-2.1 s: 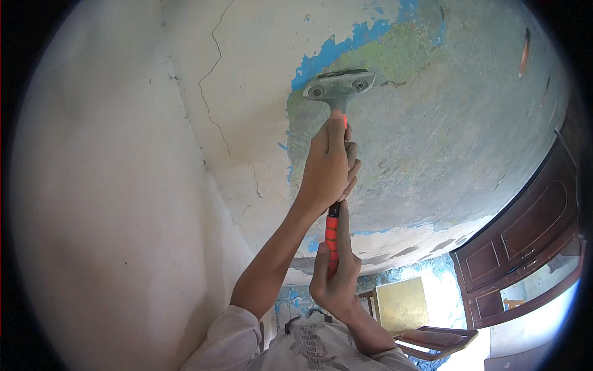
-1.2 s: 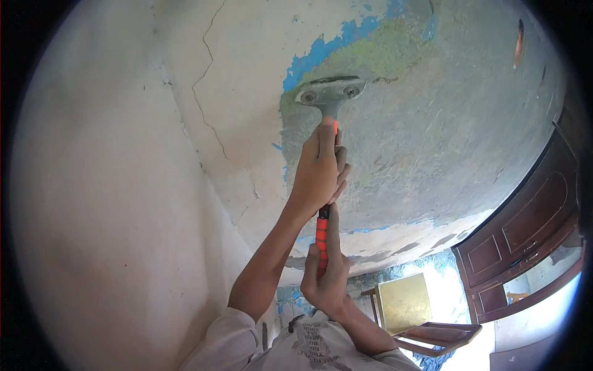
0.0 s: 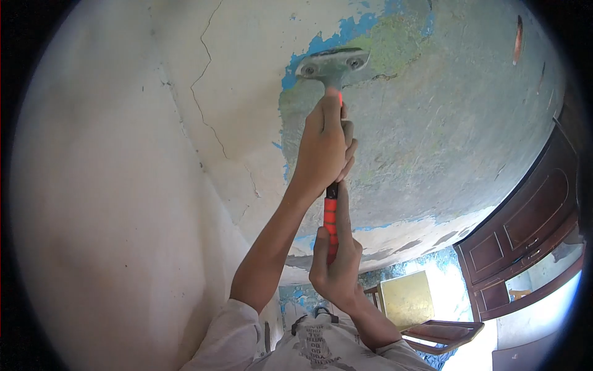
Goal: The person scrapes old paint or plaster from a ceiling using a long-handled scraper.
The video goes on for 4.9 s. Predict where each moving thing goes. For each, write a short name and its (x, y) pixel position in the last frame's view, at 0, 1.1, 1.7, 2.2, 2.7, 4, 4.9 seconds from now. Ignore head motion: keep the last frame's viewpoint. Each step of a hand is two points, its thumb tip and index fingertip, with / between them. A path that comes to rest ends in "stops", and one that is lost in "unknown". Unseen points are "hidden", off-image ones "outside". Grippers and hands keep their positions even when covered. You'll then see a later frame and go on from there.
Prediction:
metal scraper with red and black handle: (333, 176) (338, 180) (336, 185) (341, 169) (342, 177) (344, 185) (346, 176)
right hand: (322, 236)/(347, 190) (330, 238)/(352, 192) (326, 244)/(351, 199) (332, 236)/(356, 186) (334, 244)/(357, 192) (340, 245)/(359, 199) (339, 241)/(357, 193)

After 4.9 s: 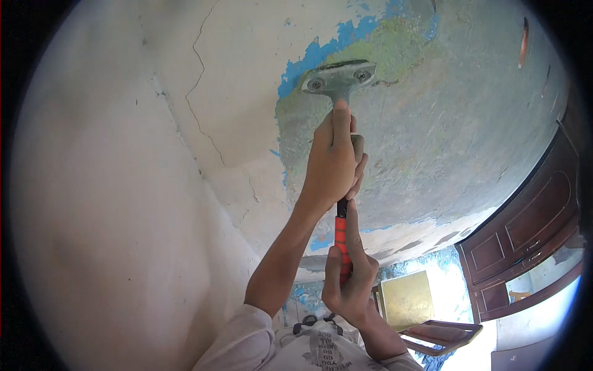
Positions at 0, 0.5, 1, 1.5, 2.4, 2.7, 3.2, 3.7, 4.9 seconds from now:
metal scraper with red and black handle: (342, 190) (341, 197) (347, 184) (349, 189) (353, 184) (349, 188) (351, 190) (343, 198) (343, 191)
left hand: (340, 100)/(357, 136) (339, 107)/(355, 139) (343, 94)/(359, 127) (349, 102)/(361, 133) (345, 94)/(360, 128) (343, 104)/(359, 136) (336, 101)/(358, 133) (335, 114)/(352, 143) (319, 106)/(343, 137)
right hand: (335, 253)/(354, 205) (339, 252)/(354, 208) (342, 245)/(360, 197) (349, 250)/(362, 204) (355, 248)/(367, 200) (352, 252)/(363, 206) (356, 252)/(364, 205) (341, 254)/(356, 211) (348, 252)/(356, 206)

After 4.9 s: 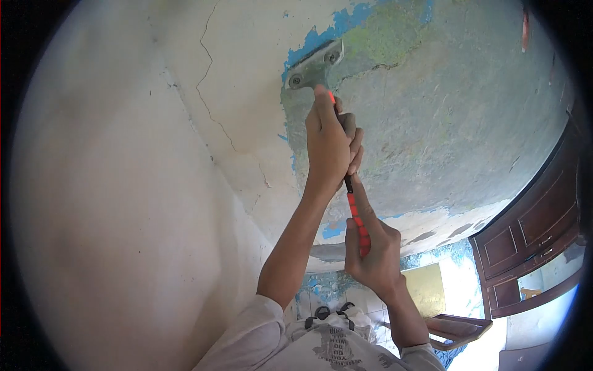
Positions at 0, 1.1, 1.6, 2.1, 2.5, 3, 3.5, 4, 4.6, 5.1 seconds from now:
metal scraper with red and black handle: (345, 169) (337, 230) (337, 252) (339, 257) (351, 245) (355, 241) (353, 239) (350, 238) (367, 226) (361, 237)
left hand: (318, 88)/(343, 116) (324, 201)/(337, 211) (326, 228)/(335, 239) (324, 237)/(338, 244) (330, 227)/(341, 226) (328, 221)/(340, 225) (326, 221)/(339, 225) (322, 220)/(336, 223) (348, 215)/(361, 220) (369, 231)/(360, 233)
right hand: (353, 231)/(358, 184) (341, 274)/(351, 249) (342, 284)/(348, 265) (356, 286)/(353, 267) (374, 268)/(366, 252) (375, 260)/(366, 247) (376, 258)/(364, 242) (374, 257)/(362, 240) (402, 229)/(393, 242) (403, 228)/(401, 250)

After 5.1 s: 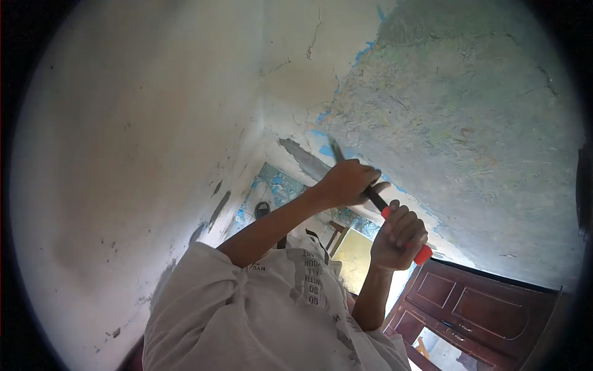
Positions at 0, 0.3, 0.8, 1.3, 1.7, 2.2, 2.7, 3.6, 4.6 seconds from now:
metal scraper with red and black handle: (370, 192) (375, 183) (368, 166) (365, 163) (355, 159) (357, 158) (359, 161) (357, 160) (363, 163)
left hand: (378, 189)/(368, 183) (395, 172)/(372, 174) (386, 145)/(368, 161) (385, 140)/(367, 158) (373, 138)/(357, 153) (377, 141)/(359, 158) (378, 142)/(361, 158) (378, 138)/(358, 155) (381, 146)/(366, 157)
right hand: (425, 230)/(402, 246) (414, 235)/(397, 248) (398, 207)/(381, 224) (381, 203)/(369, 221) (370, 194)/(363, 215) (364, 196)/(361, 215) (364, 199)/(355, 214) (363, 199)/(360, 221) (392, 204)/(375, 217)

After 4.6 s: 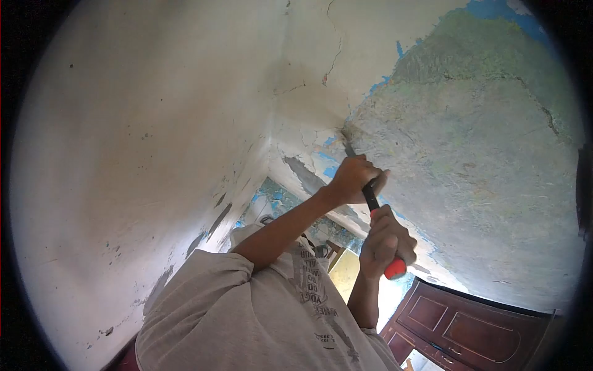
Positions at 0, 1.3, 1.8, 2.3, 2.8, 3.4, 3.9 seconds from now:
right hand: (393, 234)/(376, 245) (395, 227)/(383, 241) (393, 232)/(376, 243) (395, 245)/(378, 251) (389, 242)/(378, 251) (397, 248)/(379, 252) (393, 243)/(380, 253)

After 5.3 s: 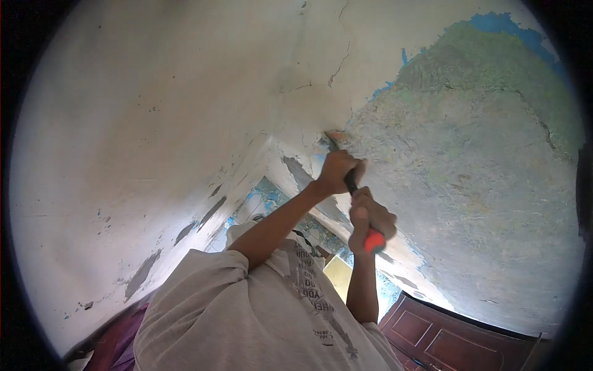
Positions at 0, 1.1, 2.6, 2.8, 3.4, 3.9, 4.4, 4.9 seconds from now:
metal scraper with red and black handle: (350, 181) (366, 191) (361, 189) (357, 192) (360, 199) (360, 195) (347, 183) (335, 179)
left hand: (365, 167)/(353, 174) (380, 176)/(366, 182) (379, 171)/(363, 181) (376, 176)/(360, 184) (358, 195)/(353, 193) (361, 188)/(355, 187) (360, 169)/(348, 176) (352, 173)/(345, 173)
right hand: (361, 206)/(355, 219) (378, 234)/(368, 241) (372, 229)/(366, 242) (363, 242)/(361, 248) (373, 243)/(374, 224) (372, 240)/(373, 217) (345, 213)/(350, 221) (327, 198)/(330, 212)

